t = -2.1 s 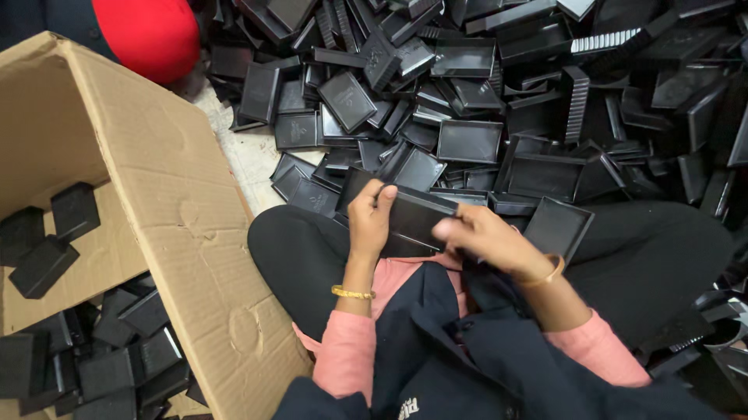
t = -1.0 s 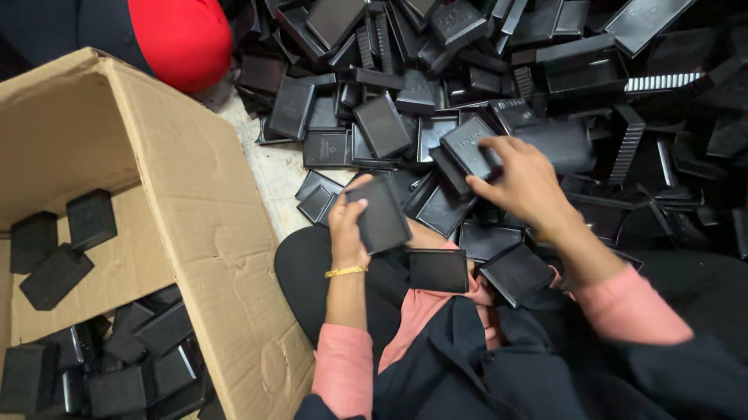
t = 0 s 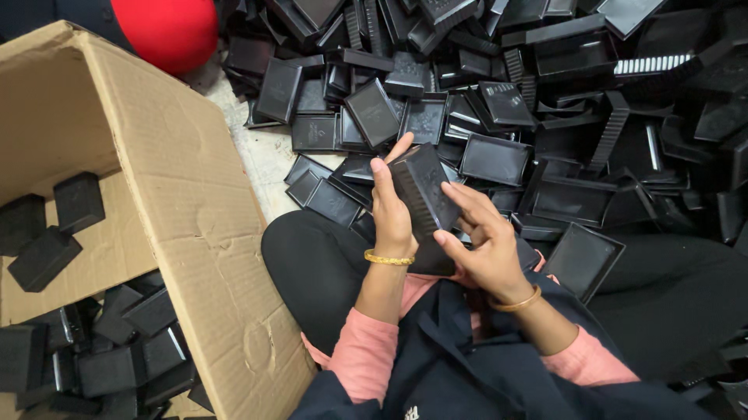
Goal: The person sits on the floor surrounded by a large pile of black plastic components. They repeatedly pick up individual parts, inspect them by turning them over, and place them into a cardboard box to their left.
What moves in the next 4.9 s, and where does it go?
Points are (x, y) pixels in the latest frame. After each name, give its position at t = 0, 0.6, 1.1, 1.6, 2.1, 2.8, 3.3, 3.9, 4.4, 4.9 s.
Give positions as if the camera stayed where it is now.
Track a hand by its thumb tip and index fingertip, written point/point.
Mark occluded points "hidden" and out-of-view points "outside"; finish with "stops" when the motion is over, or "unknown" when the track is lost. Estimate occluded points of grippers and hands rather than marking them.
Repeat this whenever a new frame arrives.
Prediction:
black plastic tray: (409, 201) (425, 221) hidden hidden hidden hidden hidden hidden hidden hidden
black ribbed plastic lid: (427, 189) (434, 205) hidden hidden hidden hidden hidden hidden hidden hidden
black plastic tray: hidden (357, 175) (357, 175) (377, 194) (373, 199) (408, 213) (416, 216) (423, 225) hidden hidden
black ribbed plastic lid: (423, 119) (423, 119) (423, 119) (454, 189) (462, 187) (429, 205) (431, 213) (434, 215) hidden hidden
black ribbed plastic lid: (611, 128) (611, 128) (611, 128) (611, 128) (611, 128) (611, 128) (611, 128) (611, 128) (586, 118) (506, 219)
black plastic tray: hidden hidden hidden hidden hidden (499, 100) (499, 100) (499, 100) (499, 100) (477, 99)
left hand: (372, 162)/(410, 139) (391, 172)/(380, 199) (230, 200)/(256, 173) (366, 179)/(361, 173) (357, 201)/(361, 161) (365, 178)/(403, 156) (378, 175)/(412, 159) (404, 188)/(388, 201) (338, 170)/(363, 170) (492, 126)/(486, 77)
right hand: (437, 239)/(445, 190) (435, 235)/(443, 204) (442, 149)/(435, 113) (450, 193)/(469, 147) (451, 227)/(462, 176) (429, 248)/(440, 197) (434, 256)/(443, 203) (445, 244)/(453, 237) (562, 147)/(603, 106) (535, 230)/(530, 188)

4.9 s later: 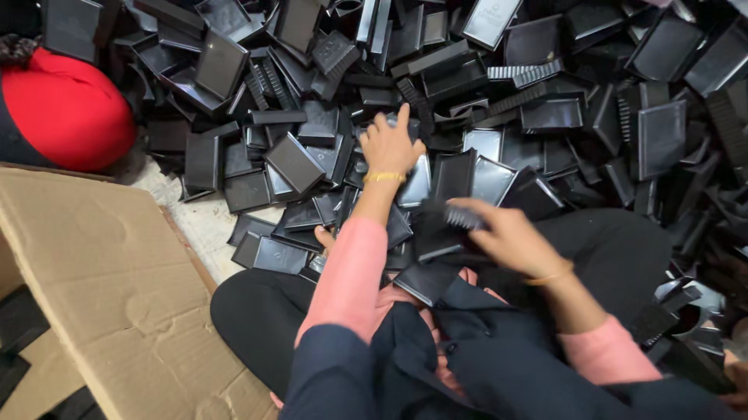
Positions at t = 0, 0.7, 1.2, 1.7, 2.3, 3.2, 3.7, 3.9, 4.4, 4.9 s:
black ribbed plastic lid: (448, 228) (410, 207) (412, 224) (122, 394) hidden hidden hidden hidden hidden hidden
black plastic tray: (397, 124) (393, 214) (410, 236) (117, 404) hidden hidden hidden hidden hidden hidden
black ribbed plastic lid: hidden hidden hidden hidden (546, 134) (439, 200) (427, 220) (437, 227) (261, 274) hidden
black plastic tray: hidden hidden hidden (415, 263) (421, 260) (422, 216) (415, 229) (427, 236) (257, 284) hidden
black ribbed plastic lid: hidden hidden hidden hidden hidden (482, 140) (482, 140) (482, 140) (482, 140) (481, 163)
black plastic tray: hidden hidden hidden hidden hidden (312, 219) (312, 219) (312, 219) (312, 219) (328, 209)
left hand: (421, 143)/(403, 101) (367, 186)/(387, 166) (389, 194)/(383, 197) (131, 278)/(137, 281) (426, 284)/(416, 225) (402, 194)/(417, 170) (389, 192)/(410, 168) (402, 195)/(419, 182) (221, 225)/(251, 238) (328, 235)/(332, 188)
right hand: (478, 231)/(463, 193) (415, 225)/(421, 182) (443, 229)/(419, 228) (493, 173)/(495, 143) (531, 164)/(529, 131) (434, 240)/(447, 184) (437, 264)/(441, 213) (455, 250)/(440, 222) (450, 193)/(436, 160) (509, 177)/(474, 138)

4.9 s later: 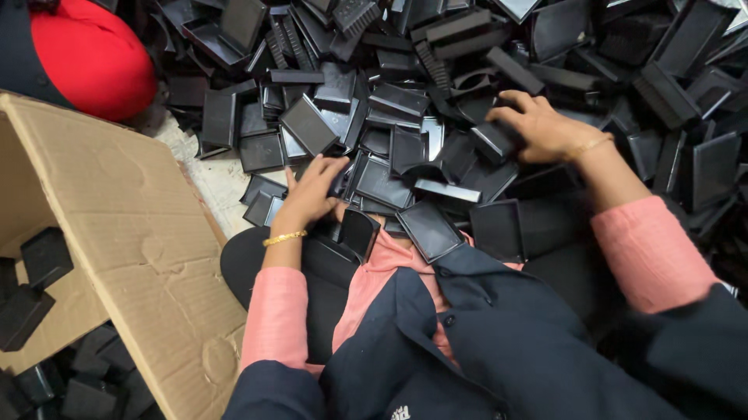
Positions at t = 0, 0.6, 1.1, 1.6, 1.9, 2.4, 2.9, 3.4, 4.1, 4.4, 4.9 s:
black ribbed plastic lid: (497, 140) (421, 184) (404, 194) hidden hidden hidden hidden hidden hidden hidden hidden
black plastic tray: (339, 177) (407, 187) (399, 206) hidden hidden hidden hidden hidden hidden hidden hidden
black plastic tray: hidden hidden hidden (384, 182) (381, 180) (369, 192) (400, 203) (405, 209) hidden hidden hidden
black ribbed plastic lid: hidden hidden hidden hidden (469, 79) (468, 144) (414, 189) (412, 198) hidden hidden hidden
black plastic tray: hidden hidden hidden hidden hidden hidden hidden hidden (298, 109) (337, 157) (370, 201)
black ribbed plastic lid: hidden hidden hidden hidden hidden (424, 166) (424, 166) (424, 166) (427, 164) (444, 159) hidden
left hand: (338, 204)/(345, 158) (390, 165)/(408, 140) (370, 159)/(358, 185) (250, 190)/(275, 176) (425, 174)/(430, 156) (329, 181)/(353, 151) (361, 167)/(390, 143) (365, 176)/(386, 169) (317, 105)/(278, 100) (326, 144)/(320, 120) (327, 174)/(360, 163)
right hand: (525, 157)/(492, 114) (422, 215)/(429, 176) (418, 226)/(426, 220) (430, 73)/(467, 46) (447, 100)/(450, 63) (483, 183)/(480, 144) (443, 223)/(435, 188) (427, 237)/(427, 201) (453, 190)/(433, 135) (453, 180)/(452, 141) (428, 141)/(429, 109)

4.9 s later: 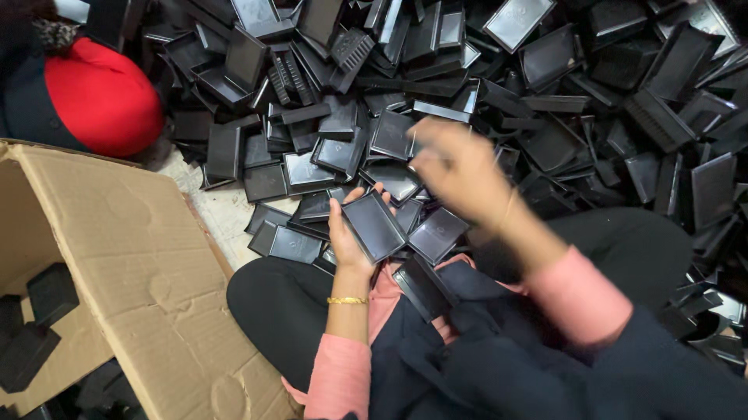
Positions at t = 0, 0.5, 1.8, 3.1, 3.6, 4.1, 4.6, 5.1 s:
black plastic tray: (374, 225) (427, 219) (97, 362) hidden hidden hidden hidden hidden
black ribbed plastic lid: hidden (463, 192) (102, 349) (46, 407) (46, 407) (46, 407) hidden hidden
black ribbed plastic case: hidden hidden hidden (396, 204) (392, 216) (214, 293) (39, 368) (39, 368)
left hand: (330, 200)/(363, 188) (391, 180)/(432, 168) (145, 258)/(181, 269) (353, 183)/(384, 165) (347, 188)/(375, 176) (200, 225)/(248, 235) (459, 190)/(451, 159) (411, 222)/(396, 215)
right hand: (430, 166)/(429, 135) (480, 172)/(490, 145) (460, 159)/(454, 141) (406, 228)/(407, 180) (411, 241)/(401, 208) (454, 175)/(443, 142) (483, 147)/(504, 122) (510, 150)/(525, 154)

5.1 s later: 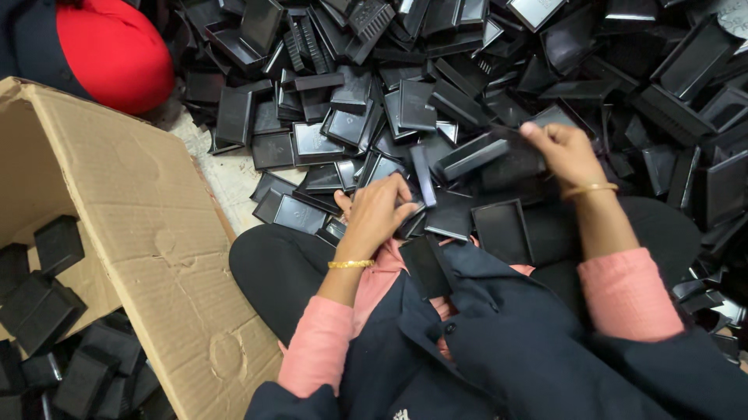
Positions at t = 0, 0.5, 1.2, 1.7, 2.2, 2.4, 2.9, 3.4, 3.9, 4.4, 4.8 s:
black ribbed plastic case: hidden hidden (434, 190) (443, 201) (165, 268) hidden hidden hidden hidden hidden hidden
black ribbed plastic lid: (673, 115) (673, 115) (673, 115) (673, 115) (673, 115) (658, 110) (530, 139) (492, 176) (446, 206) (259, 233) hidden
black plastic tray: hidden hidden hidden hidden hidden hidden hidden (433, 169) (433, 215) (247, 246) hidden
black plastic tray: hidden hidden hidden hidden hidden hidden hidden (540, 124) (540, 124) (540, 124) (527, 134)
left hand: (416, 203)/(402, 194) (415, 147)/(404, 119) (396, 156)/(425, 141) (424, 174)/(424, 166) (199, 205)/(216, 216) (178, 226)/(201, 196) (475, 153)/(469, 127) (416, 155)/(421, 126) (421, 159)/(415, 167) (216, 187)/(235, 195) (377, 57)/(368, 20)
right hand: (522, 138)/(537, 143) (513, 203)/(512, 145) (426, 214)/(449, 173) (456, 206)/(442, 194) (552, 163)/(561, 128) (639, 136)/(675, 99) (507, 167)/(529, 124) (481, 213)/(494, 163) (471, 221)/(447, 204) (469, 182)/(471, 148) (538, 142)/(548, 122)

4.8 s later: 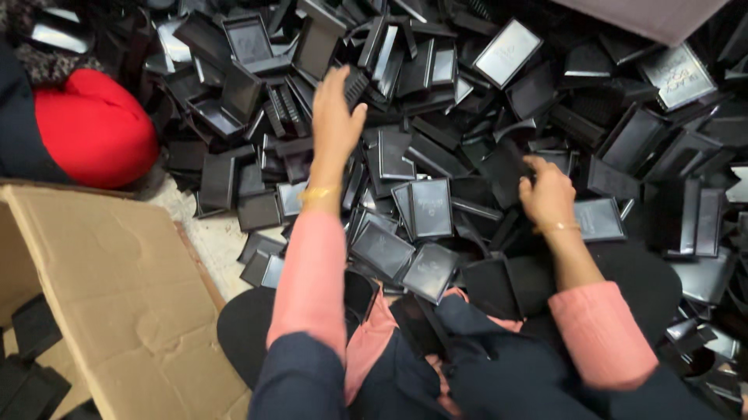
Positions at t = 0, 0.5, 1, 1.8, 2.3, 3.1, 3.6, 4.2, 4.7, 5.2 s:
black slotted plastic lid: (353, 87) (392, 181) (399, 243) (406, 246) hidden hidden hidden hidden hidden hidden
black plastic tray: (508, 173) (496, 162) (423, 232) (405, 256) hidden hidden hidden hidden hidden hidden
black plastic tray with logo: hidden hidden (437, 201) (437, 201) (428, 199) (441, 238) (464, 245) hidden hidden hidden
left hand: (357, 111)/(345, 79) (375, 194)/(378, 163) (383, 210)/(389, 190) (365, 202)/(364, 224) (330, 140)/(346, 128) (406, 221)/(419, 209) (455, 261)/(450, 234) (441, 186)/(439, 177) outside (457, 18)/(446, 3)
right hand: (520, 179)/(528, 160) (507, 192)/(506, 156) (432, 254)/(431, 205) (418, 263)/(426, 244) (417, 201)/(449, 166) (446, 266)/(445, 203) (473, 259)/(468, 208) (530, 158)/(523, 139) outside (554, 3)/outside

